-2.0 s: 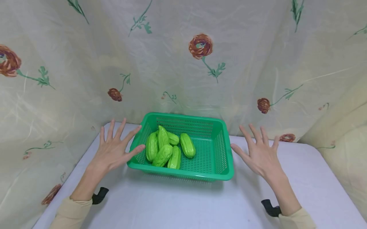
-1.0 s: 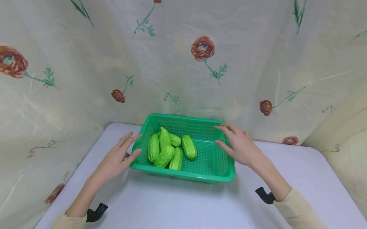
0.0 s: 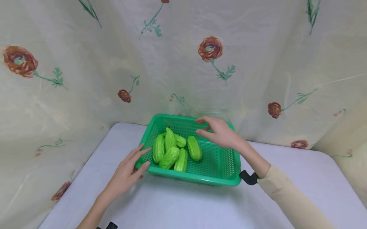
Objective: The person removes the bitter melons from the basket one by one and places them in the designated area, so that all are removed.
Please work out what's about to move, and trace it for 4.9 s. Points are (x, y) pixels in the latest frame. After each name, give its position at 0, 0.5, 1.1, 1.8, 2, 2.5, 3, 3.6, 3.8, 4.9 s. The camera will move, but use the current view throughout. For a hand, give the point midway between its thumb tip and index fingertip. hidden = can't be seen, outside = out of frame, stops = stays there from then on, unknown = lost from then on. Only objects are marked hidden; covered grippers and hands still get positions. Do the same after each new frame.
green bitter melon: (194, 148) (194, 148) (194, 148) (194, 148) (194, 148) (194, 148) (195, 149) (194, 149) (193, 147) (211, 133)
right hand: (199, 126) (195, 122) (193, 124) (191, 131) (192, 131) (192, 136) (192, 138) (192, 139) (192, 138) (211, 125)

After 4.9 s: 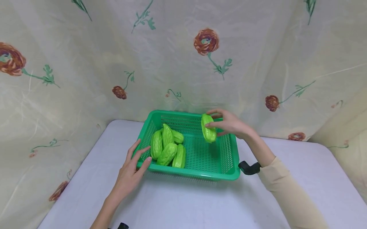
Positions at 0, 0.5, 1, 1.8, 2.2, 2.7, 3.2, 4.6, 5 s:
green bitter melon: (209, 128) (224, 125) (236, 125) (242, 135) (242, 141) stops
right hand: (209, 119) (225, 116) (239, 115) (244, 127) (243, 131) (243, 132) (242, 133) (209, 116) (197, 120)

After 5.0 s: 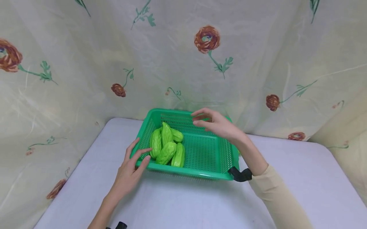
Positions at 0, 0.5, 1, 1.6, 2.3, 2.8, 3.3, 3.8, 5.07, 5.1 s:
green bitter melon: (166, 153) (166, 153) (166, 153) (166, 153) (166, 153) (166, 153) (169, 153) (170, 155) (185, 140) (186, 140)
right hand: (196, 119) (186, 125) (182, 127) (176, 131) (171, 139) (170, 145) (173, 147) (176, 147) (192, 130) (193, 130)

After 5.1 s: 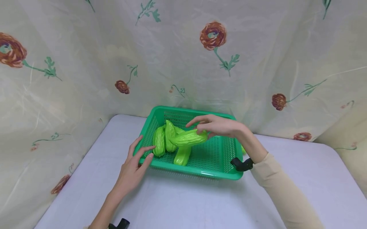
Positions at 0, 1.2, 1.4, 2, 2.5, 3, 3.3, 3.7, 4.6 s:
green bitter melon: (189, 138) (231, 116) (238, 116) (255, 122) (260, 134) (258, 139) (258, 142) (258, 142) (260, 144)
right hand: (196, 128) (239, 116) (245, 117) (259, 124) (262, 133) (262, 138) (261, 140) (260, 141) (267, 134)

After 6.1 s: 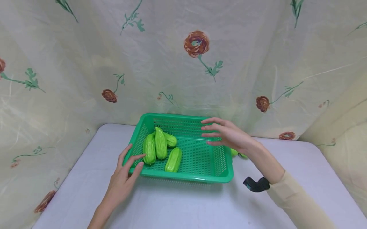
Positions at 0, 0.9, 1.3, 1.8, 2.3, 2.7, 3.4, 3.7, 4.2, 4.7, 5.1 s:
right hand: (207, 124) (183, 120) (175, 124) (171, 129) (168, 131) (167, 132) (166, 135) (167, 134) (167, 130) (167, 127) (168, 124)

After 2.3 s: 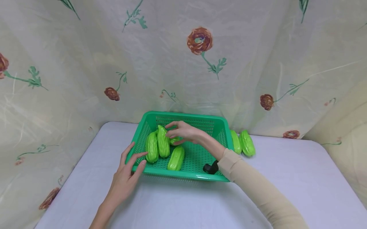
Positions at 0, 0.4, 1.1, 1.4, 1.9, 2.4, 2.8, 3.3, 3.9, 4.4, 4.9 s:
green bitter melon: (163, 142) (163, 142) (163, 144) (164, 144) (164, 140) (164, 137) (163, 134) (171, 128) (190, 123) (213, 119) (235, 124)
right hand: (171, 130) (170, 131) (169, 133) (169, 132) (170, 129) (170, 126) (170, 123) (179, 116) (197, 112) (219, 109) (240, 113)

